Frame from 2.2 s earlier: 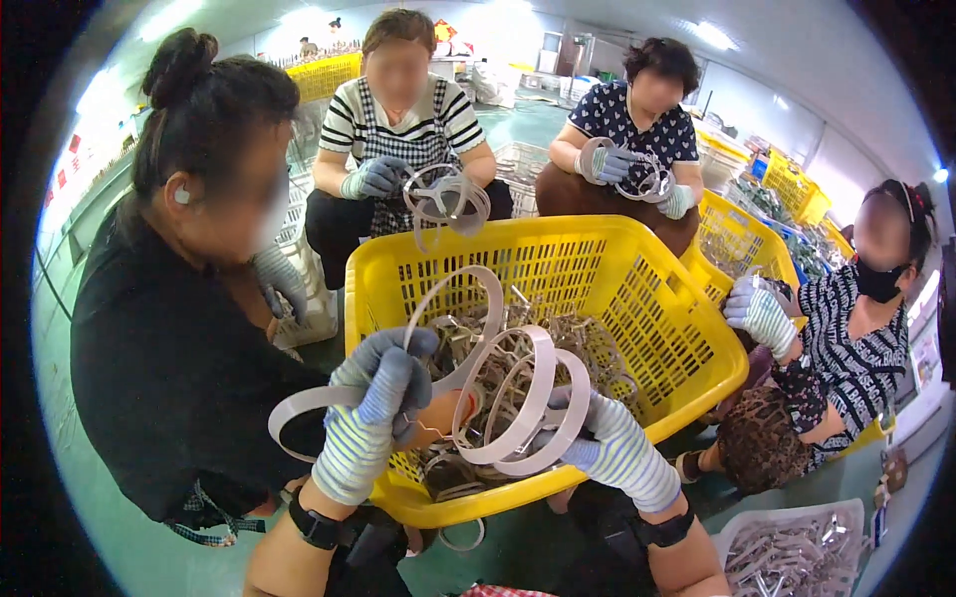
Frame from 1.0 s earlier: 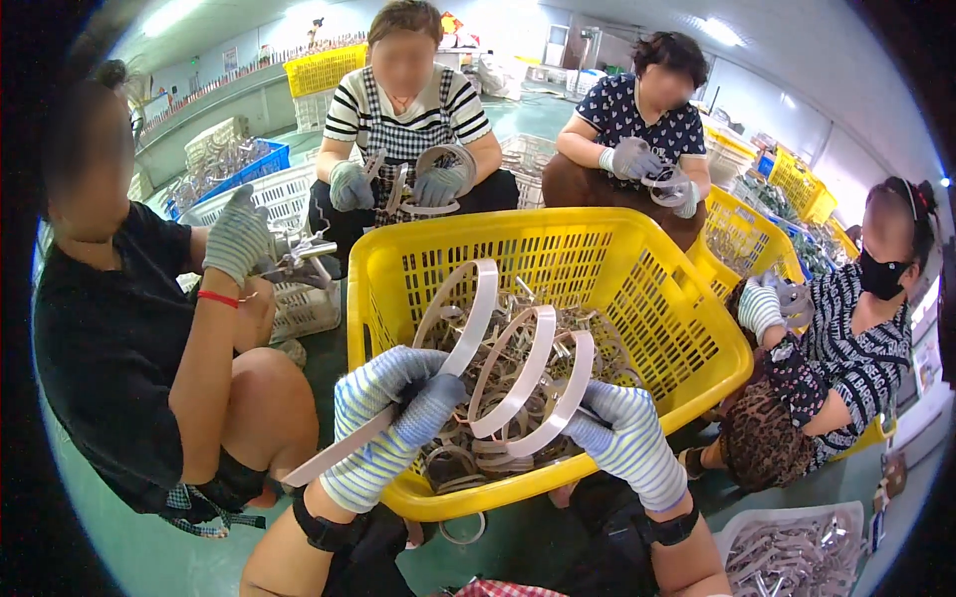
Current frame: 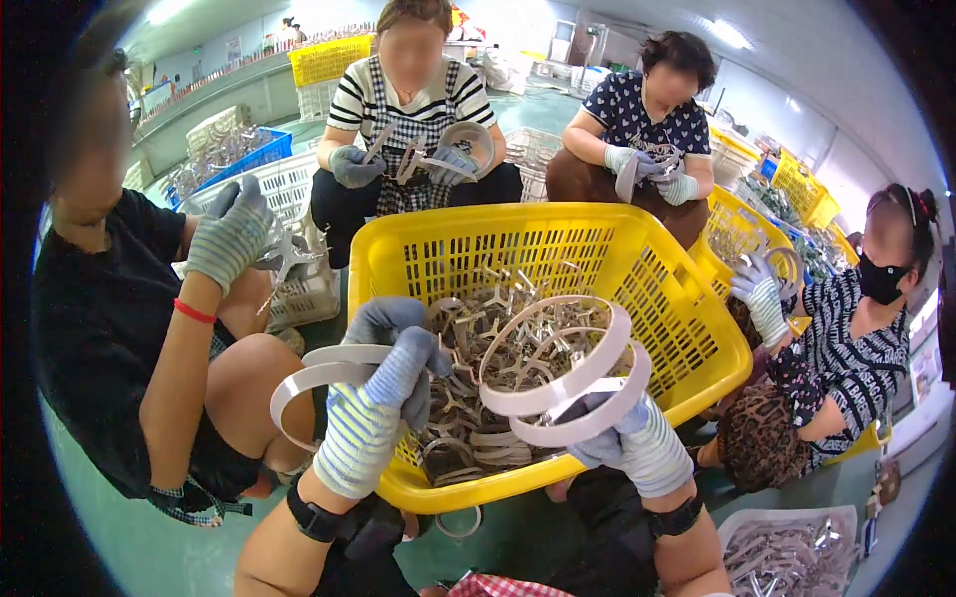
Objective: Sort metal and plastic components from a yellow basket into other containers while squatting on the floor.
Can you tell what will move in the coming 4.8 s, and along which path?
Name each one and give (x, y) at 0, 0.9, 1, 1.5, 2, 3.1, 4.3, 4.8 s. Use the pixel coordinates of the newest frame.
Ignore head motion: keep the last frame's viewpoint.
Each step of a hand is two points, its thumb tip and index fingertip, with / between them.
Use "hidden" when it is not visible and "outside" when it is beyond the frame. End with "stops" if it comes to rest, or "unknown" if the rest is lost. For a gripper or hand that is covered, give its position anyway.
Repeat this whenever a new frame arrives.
metal three-prong rack with two pale rings: (566, 373) (537, 360) (533, 358) (538, 358) (568, 344) (608, 320) (539, 370) (545, 364)
pale pink plastic ring: (357, 358) (353, 368) (353, 369) (357, 369) (339, 377) (457, 396) (452, 297) (484, 318)
pale pink plastic ring: (324, 404) (327, 410) (329, 410) (336, 417) (346, 452) (391, 402) (316, 393) (330, 408)
left hand: (424, 334)/(432, 312) (449, 368)/(424, 351) (448, 362)/(423, 342) (455, 354)/(452, 333) (460, 381)/(456, 351) (492, 468)/(499, 467) (416, 328)/(426, 319) (451, 373)/(457, 342)
right hand: (605, 399)/(590, 421) (575, 377)/(577, 418) (573, 378)/(571, 415) (557, 397)/(558, 374) (578, 386)/(596, 359) (595, 369)/(585, 349) (564, 405)/(563, 372) (569, 398)/(568, 369)

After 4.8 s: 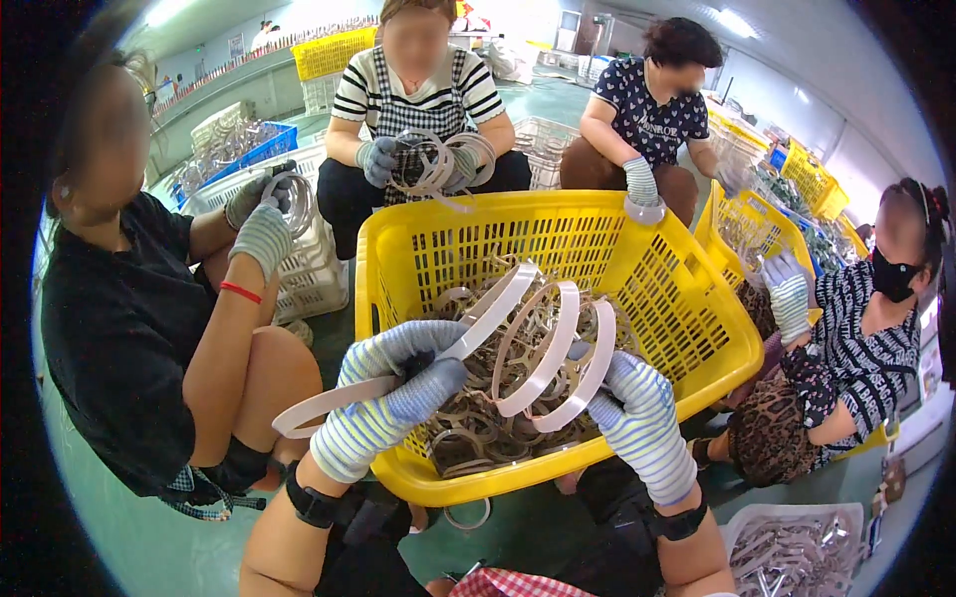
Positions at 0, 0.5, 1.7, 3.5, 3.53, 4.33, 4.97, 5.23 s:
metal three-prong rack with two pale rings: (554, 358) (562, 350) (560, 346) (809, 564) (808, 570) outside hidden hidden
pale pink plastic ring: (490, 312) (505, 311) (513, 295) hidden hidden hidden hidden hidden
pale pink plastic ring: (332, 407) (345, 414) (352, 408) (316, 367) (321, 366) (346, 384) (372, 402) (344, 388)
left hand: (456, 369)/(462, 337) (474, 382)/(486, 341) (459, 355)/(467, 319) (413, 316)/(425, 294) (413, 314)/(426, 292) (445, 332)/(464, 299) (476, 361)/(494, 338) (439, 340)/(458, 322)
right hand: (578, 393)/(577, 363) (581, 391)/(578, 357) (589, 380)/(573, 383) (814, 577)/(819, 578) (813, 579)/(817, 580) outside (813, 595)/(789, 580) (718, 223)/(653, 214)

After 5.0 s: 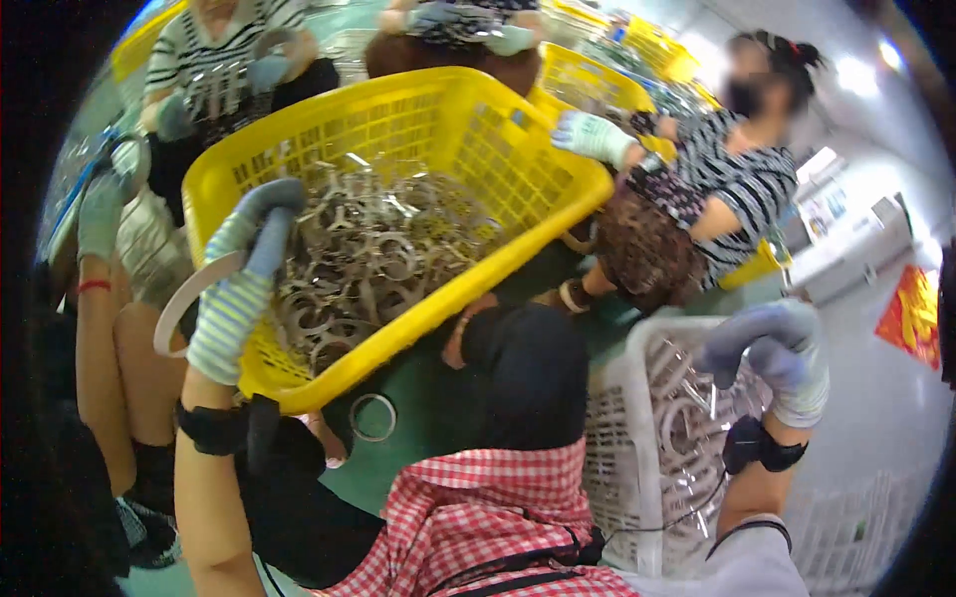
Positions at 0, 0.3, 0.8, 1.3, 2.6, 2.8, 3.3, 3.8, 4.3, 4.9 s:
pale pink plastic ring: (202, 303) (176, 304) (171, 306) (177, 291) (255, 287) (201, 283) (184, 283) (212, 297) (192, 273) (235, 253)
metal three-prong wire rack: hidden hidden hidden hidden (390, 166) (384, 197) (385, 174) (396, 158) (386, 198) (443, 137)
left hand: (282, 217)/(296, 192) (244, 211)/(260, 192) (222, 212)/(238, 193) (213, 213)/(229, 197) (340, 226)/(346, 221) (263, 171)/(290, 166) (234, 170)/(262, 181) (291, 181)/(303, 154) (241, 156)/(276, 167) (317, 170)/(345, 201)
right hand: (765, 349)/(722, 349) outside/(407, 8) (281, 264)/(279, 266) (338, 265)/(338, 265) (374, 165)/(353, 168) (370, 221)/(364, 213) (378, 180)/(372, 201) (412, 140)/(414, 174) (413, 182)/(380, 244) (441, 154)/(441, 194)

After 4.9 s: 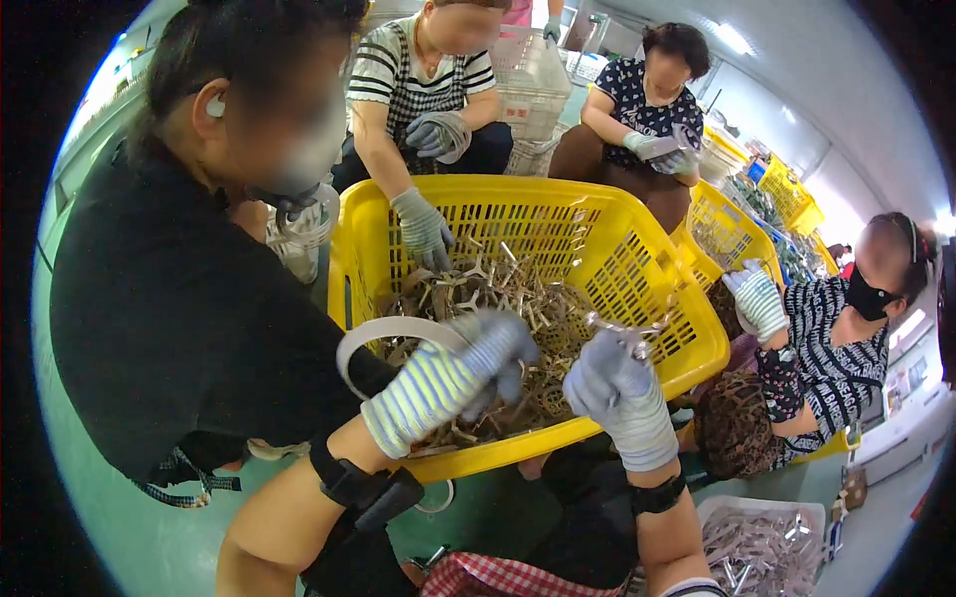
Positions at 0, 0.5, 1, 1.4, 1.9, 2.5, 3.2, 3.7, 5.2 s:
pale pink plastic ring: (400, 355) (493, 353) (479, 269) (482, 280) (516, 321) (535, 318) (546, 308) (578, 307) (569, 317)
metal three-prong wire rack: (630, 331) (584, 341) (612, 334) (553, 362) (576, 358) (582, 350) (568, 356) (569, 362) (576, 357)
left hand: (512, 321)/(522, 353) (538, 433)/(526, 411) (444, 273)/(466, 272) (440, 271)/(466, 274) (499, 393)/(491, 338) (514, 386)/(514, 349) (501, 382)/(521, 320) (530, 395)/(519, 298) (529, 378)/(538, 315)
right hand: (626, 353)/(609, 379) (543, 350)/(527, 359) (586, 344)/(582, 336) (552, 385)/(544, 366) (577, 379)/(573, 356) (576, 368)/(581, 352) (564, 366)/(557, 373) (584, 364)/(571, 410) (575, 346)/(546, 353)

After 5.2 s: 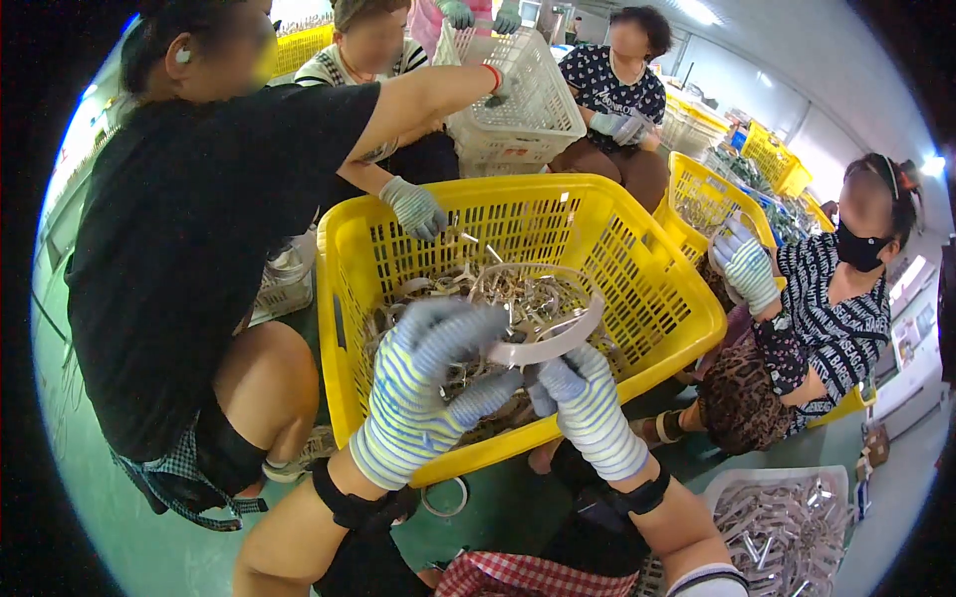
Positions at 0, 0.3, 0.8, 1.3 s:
pale pink plastic ring: (535, 315) (532, 313) (535, 313) (578, 291)
metal three-prong wire rack: (550, 354) (552, 342) (543, 341) (581, 309)
left hand: (501, 381)/(496, 317) (493, 368)/(474, 278) (497, 371)/(481, 306) (493, 340)/(476, 287)
right hand: (545, 344)/(521, 353) (560, 346)/(520, 379) (566, 334)/(522, 376) (596, 316)/(551, 338)

